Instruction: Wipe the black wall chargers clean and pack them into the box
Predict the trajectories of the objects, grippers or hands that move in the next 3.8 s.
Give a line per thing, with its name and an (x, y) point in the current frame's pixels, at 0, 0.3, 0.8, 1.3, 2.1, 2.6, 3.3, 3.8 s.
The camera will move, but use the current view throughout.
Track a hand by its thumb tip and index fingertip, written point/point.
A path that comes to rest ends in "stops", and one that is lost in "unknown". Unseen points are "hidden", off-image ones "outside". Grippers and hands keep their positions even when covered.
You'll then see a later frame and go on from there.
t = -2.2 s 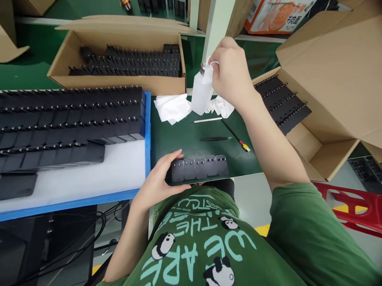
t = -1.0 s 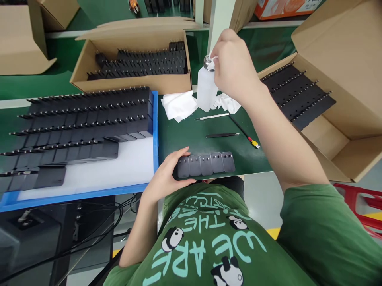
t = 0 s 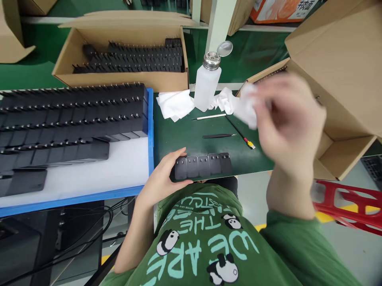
small white wiping cloth: (247, 106) (230, 167) (196, 177) (190, 184) (195, 183) (181, 158) (224, 153) (253, 148)
left hand: (189, 178)/(186, 148) (190, 176)/(187, 149) (188, 175)/(187, 147) (183, 175)/(184, 146) (190, 175)/(184, 145) (223, 198)/(232, 176) (217, 198)/(233, 171) (197, 180)/(201, 147)
right hand: (252, 104)/(238, 100) (238, 175)/(229, 165) (198, 184)/(191, 174) (203, 184)/(188, 179) (210, 184)/(193, 174) (185, 148)/(180, 158) (227, 149)/(221, 157) (257, 147)/(249, 144)

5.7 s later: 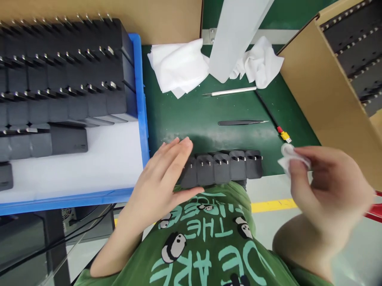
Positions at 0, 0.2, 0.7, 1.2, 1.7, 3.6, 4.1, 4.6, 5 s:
stack of three black chargers: (238, 165) (238, 165) (232, 163) (324, 198) (307, 220) outside (372, 110) outside hidden
stack of two black chargers: (198, 171) (198, 171) (208, 169) hidden hidden hidden hidden (246, 204) hidden
left hand: (201, 186)/(195, 144) (212, 183)/(215, 152) (219, 179)/(210, 159) unknown

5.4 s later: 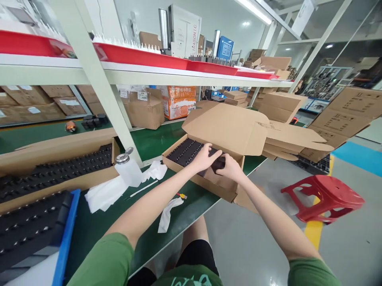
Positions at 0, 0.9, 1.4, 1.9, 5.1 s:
small white wiping cloth: (168, 213) (168, 213) (168, 213) (168, 213) (165, 232)
stack of three black chargers: hidden outside outside outside (131, 243)
stack of two black chargers: hidden outside outside outside (93, 267)
left hand: (219, 151)/(214, 147) outside outside outside outside/(91, 256)

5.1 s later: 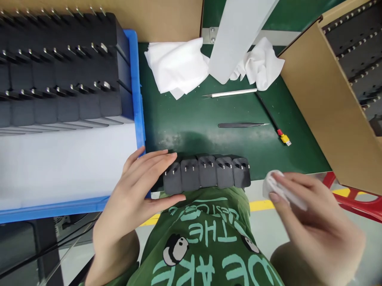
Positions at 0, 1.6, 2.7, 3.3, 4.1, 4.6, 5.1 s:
small white wiping cloth: (277, 187) (273, 171) (249, 144) (250, 160) (262, 142) (274, 185) (254, 157)
stack of two black chargers: (181, 176) (181, 176) (181, 176) (181, 176) (181, 176) (181, 176) (191, 175)
left hand: (181, 190)/(178, 159) (202, 219)/(206, 201) (206, 217)/(235, 181) (209, 211)/(232, 185) (206, 213)/(235, 188) (201, 196)/(206, 150) (203, 182)/(200, 156)
right hand: (272, 193)/(276, 180) (277, 173)/(258, 158) (259, 142)/(248, 163) (258, 155)/(249, 178) (265, 145)/(248, 161) (277, 186)/(278, 184) (262, 161)/(255, 151)

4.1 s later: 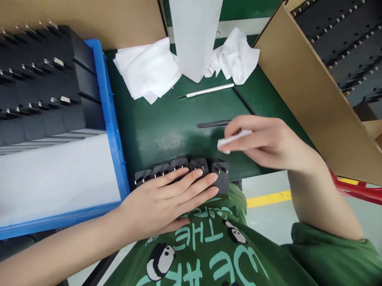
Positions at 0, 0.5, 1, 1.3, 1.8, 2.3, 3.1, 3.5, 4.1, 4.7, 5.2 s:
small white wiping cloth: (232, 141) (244, 189) (229, 158) (229, 157) (231, 158) (232, 160) (232, 160) (210, 146) stops
stack of three black chargers: (200, 172) (200, 172) (200, 172) (200, 172) (200, 172) (200, 172) (200, 172) (194, 174) (253, 167) (246, 213) (236, 215)
stack of two black chargers: (152, 175) (152, 175) (168, 180) (174, 177) (176, 208) (178, 212) (165, 184) (167, 179) (109, 214) outside outside
left hand: (189, 217)/(214, 190) (177, 202)/(160, 158) (180, 186)/(173, 161) (175, 183)/(176, 162) (166, 211)/(158, 187) (174, 223)/(162, 194) (177, 192)/(175, 169) (179, 190)/(170, 162) unknown
right hand: (236, 144)/(220, 163) (255, 186)/(243, 187) (241, 160)/(228, 151) (238, 158)/(226, 150) (241, 156)/(228, 150) (241, 158)/(229, 152) (239, 173)/(238, 145) (180, 197)/(180, 158) (308, 223)/(261, 141) (308, 195)/(186, 183) (285, 188)/(181, 189)

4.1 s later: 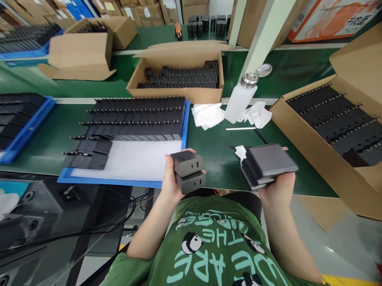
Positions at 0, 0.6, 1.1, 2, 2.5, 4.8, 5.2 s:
stack of three black chargers: (267, 165) (265, 192) (259, 197) (254, 185) (254, 180) hidden outside
stack of two black chargers: (189, 172) (209, 193) (211, 199) (207, 181) (205, 176) (234, 173) (250, 181)
left hand: (166, 152)/(193, 155) (177, 163)/(216, 163) (176, 167)/(222, 168) (186, 150)/(218, 156) (186, 151)/(216, 154) (211, 143)/(239, 152) (231, 159)/(244, 155)
right hand: (289, 175)/(270, 149) (291, 170)/(234, 158) (283, 172)/(229, 165) (268, 157)/(238, 162) (267, 154)/(234, 161) unknown

